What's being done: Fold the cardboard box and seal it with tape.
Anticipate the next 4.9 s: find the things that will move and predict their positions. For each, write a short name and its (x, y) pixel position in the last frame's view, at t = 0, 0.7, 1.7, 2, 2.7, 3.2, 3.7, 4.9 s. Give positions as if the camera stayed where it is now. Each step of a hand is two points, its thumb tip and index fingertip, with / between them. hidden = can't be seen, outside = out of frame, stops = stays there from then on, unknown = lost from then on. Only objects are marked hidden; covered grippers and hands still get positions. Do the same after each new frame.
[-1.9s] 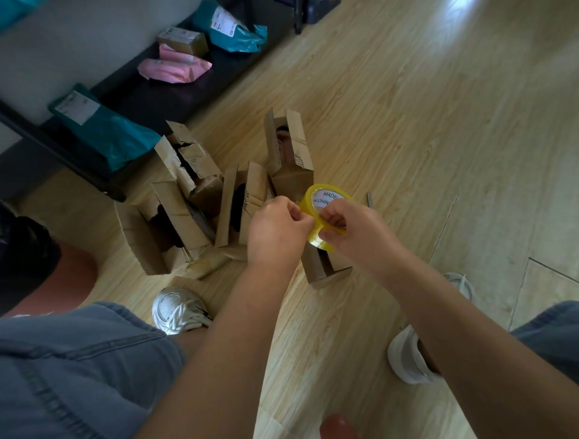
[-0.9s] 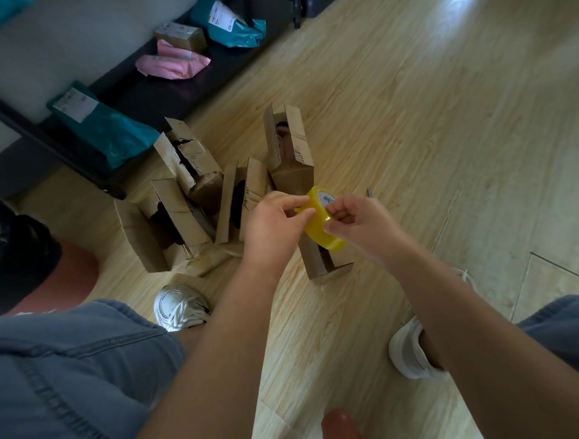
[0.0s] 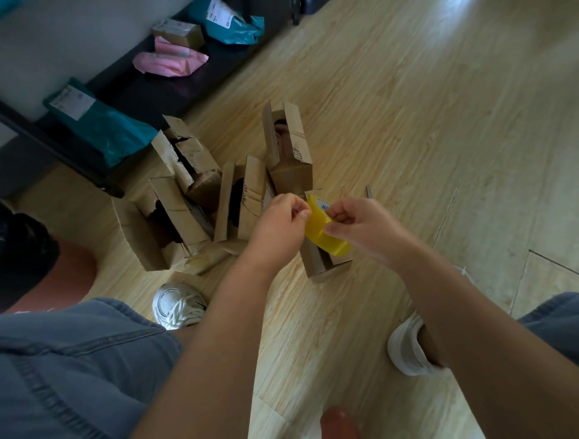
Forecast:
yellow tape roll: (324, 227) (330, 230) (340, 225) (349, 219) (356, 219) (357, 214) (359, 207) (356, 218)
left hand: (304, 206)/(310, 207) (308, 206)/(315, 210) (324, 199)/(327, 195) (330, 198)/(332, 190) (346, 204)/(344, 186) (296, 186)/(302, 178) (343, 196)/(338, 188) (316, 192)/(323, 193)
right hand: (323, 228)/(321, 217) (330, 210)/(323, 217) (341, 181)/(330, 189) (350, 170)/(352, 177) (368, 162)/(366, 174) (367, 163)/(358, 183) (374, 161)/(362, 178) (365, 164)/(353, 194)

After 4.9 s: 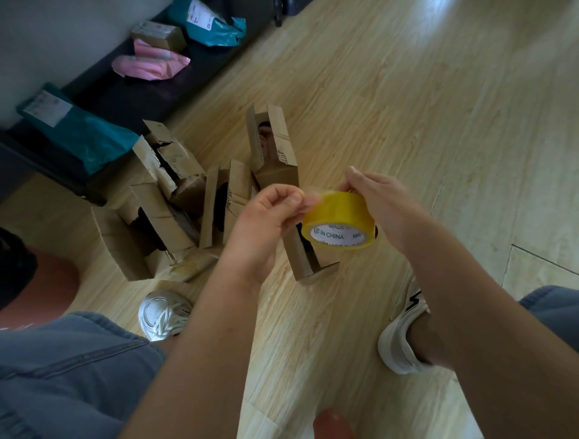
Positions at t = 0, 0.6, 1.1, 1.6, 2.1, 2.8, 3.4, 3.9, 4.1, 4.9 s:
yellow tape roll: (339, 221) (352, 211) (366, 205) (354, 215) (350, 221) (345, 261) (314, 256) (310, 249) (310, 246) (313, 245)
small brown cardboard box: (308, 249) (308, 249) (308, 249) (308, 249) (308, 249) (308, 249) (308, 249) (308, 249) (308, 249) (295, 194)
left hand: (297, 196)/(305, 196) (289, 189)/(300, 189) (307, 190)/(319, 195) (268, 180)/(280, 181) (260, 185)/(269, 183) (277, 161)/(273, 156) (275, 167)/(269, 156) (286, 181)/(283, 172) (288, 184)/(285, 176) (294, 209)/(302, 207)
right hand: (346, 166)/(335, 196) (382, 154)/(378, 187) (396, 152)/(387, 178) (369, 152)/(363, 184) (370, 168)/(374, 208) (322, 218)/(342, 244) (309, 225)/(310, 245) (303, 222)/(304, 244) (304, 217)/(304, 241) (307, 214)/(310, 236)

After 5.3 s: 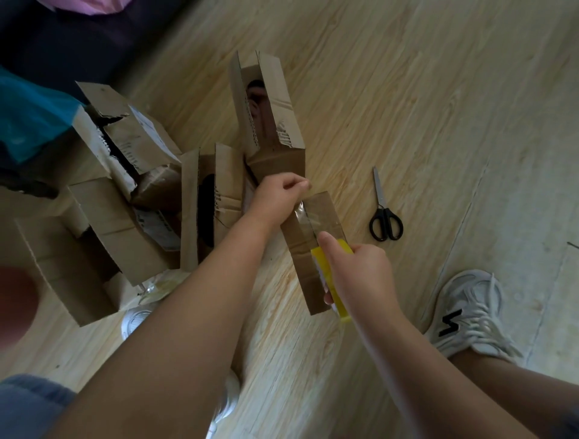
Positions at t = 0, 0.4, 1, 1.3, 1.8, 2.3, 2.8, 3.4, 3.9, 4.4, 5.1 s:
yellow tape roll: (330, 276) (335, 276) (380, 305) (391, 331) (382, 322) (376, 290) (375, 294) (372, 294) (380, 296) (383, 288) (466, 314)
small brown cardboard box: (312, 246) (314, 243) (326, 250) (335, 253) (337, 254) (319, 242) (316, 243) (314, 241) (317, 230) (308, 232) (358, 269)
left hand: (307, 186)/(311, 185) (313, 199)/(315, 194) (304, 202)/(301, 200) (300, 203)/(299, 202) (302, 204)/(303, 206) (327, 247)/(291, 214) (325, 264)/(328, 231) (341, 285)/(357, 257) (333, 281)/(376, 227) (314, 266)/(355, 215) (355, 303)/(359, 209)
right hand: (320, 232)/(326, 263) (323, 239)/(324, 273) (361, 267)/(379, 306) (374, 286)/(395, 340) (376, 288)/(388, 329) (361, 263)/(380, 290) (360, 263)/(376, 290) (358, 265)/(374, 286) (364, 290)/(370, 295) (376, 280)/(381, 292) (437, 271)/(493, 306)

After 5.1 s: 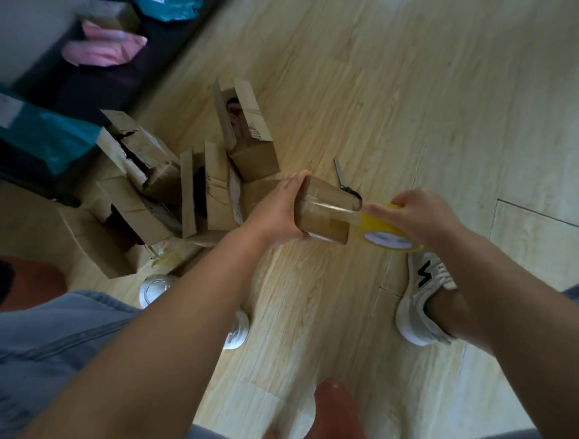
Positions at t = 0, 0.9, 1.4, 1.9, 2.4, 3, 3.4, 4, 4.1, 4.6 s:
yellow tape roll: (387, 230) (345, 217) (335, 214) (334, 217) (336, 224) (360, 215) (341, 220) (335, 213) (355, 216) (366, 217)
small brown cardboard box: (309, 209) (288, 212) (287, 211) (288, 208) (281, 213) (312, 210) (299, 210) (295, 213) (297, 213) (304, 216)
left hand: (312, 238)/(307, 170) (278, 246)/(267, 186) (283, 243)/(254, 177) (315, 228)/(308, 179) (305, 234)/(300, 173) (312, 238)/(299, 172) (275, 229)/(281, 169) (273, 229)/(282, 178) (273, 228)/(282, 178) (276, 235)/(284, 186)
right hand: (364, 204)/(403, 220) (328, 199)/(353, 208) (327, 196)/(350, 212) (323, 198)/(348, 215) (326, 211)/(350, 222) (341, 196)/(374, 212) (315, 203)/(335, 219) (312, 207)/(343, 220) (323, 205)/(360, 210) (345, 207)/(373, 215)

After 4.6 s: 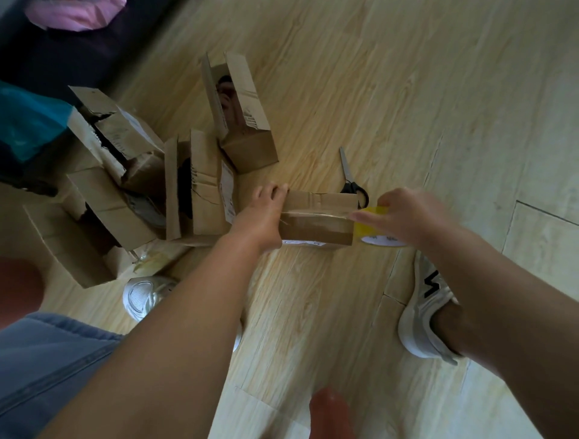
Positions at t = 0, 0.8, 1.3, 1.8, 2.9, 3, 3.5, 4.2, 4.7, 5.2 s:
yellow tape roll: (376, 227) (362, 227) (357, 230) (353, 230) (377, 221) (379, 215) (401, 223) (407, 221) (380, 219) (354, 221)
small brown cardboard box: (306, 218) (301, 217) (299, 216) (298, 214) (304, 218) (312, 214) (319, 222) (330, 218) (316, 221) (303, 223)
left hand: (273, 239)/(283, 184) (266, 227)/(274, 178) (319, 239)/(312, 196) (299, 224)/(270, 193) (337, 244)/(333, 167) (335, 243)/(326, 167) (312, 252)/(306, 171) (321, 247)/(305, 166) (302, 254)/(286, 179) (313, 247)/(300, 173)
right hand: (352, 214)/(385, 225) (347, 210)/(367, 222) (346, 210)/(366, 215) (345, 211)/(361, 226) (353, 206)/(372, 219) (353, 200)/(379, 215) (357, 201)/(405, 203) (378, 200)/(415, 214) (359, 199)/(388, 206) (341, 199)/(366, 193)

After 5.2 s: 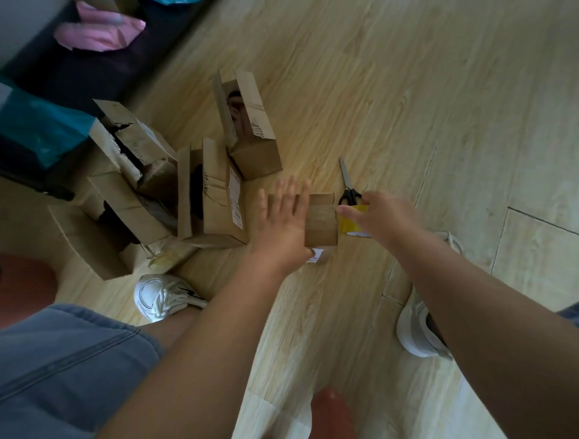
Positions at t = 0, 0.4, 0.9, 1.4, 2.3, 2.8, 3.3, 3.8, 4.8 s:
yellow tape roll: (353, 221) (355, 228) (332, 212) (327, 199) (311, 188) (316, 194) (315, 192) (309, 181) (319, 182)
small brown cardboard box: (306, 222) (302, 223) (299, 219) (294, 227) (290, 241) stops
black-handled scissors: (347, 186) (347, 186) (347, 186) (347, 186) (345, 179) (344, 181) (371, 177) (358, 220) (345, 216)
left hand: (315, 246)/(302, 176) (321, 248)/(313, 188) (319, 238)/(293, 185) (305, 204)/(279, 195) (293, 198)/(293, 204) (301, 199)/(293, 180) (313, 190)/(316, 191) (306, 178)/(307, 171) (315, 176)/(314, 170)
right hand: (340, 201)/(364, 196) (346, 217)/(364, 225) (325, 206)/(339, 209) (334, 192)/(339, 171) (348, 201)/(354, 204) (344, 203)/(353, 208) (363, 211)/(364, 211) (358, 231)/(373, 254) (334, 229)/(361, 252)

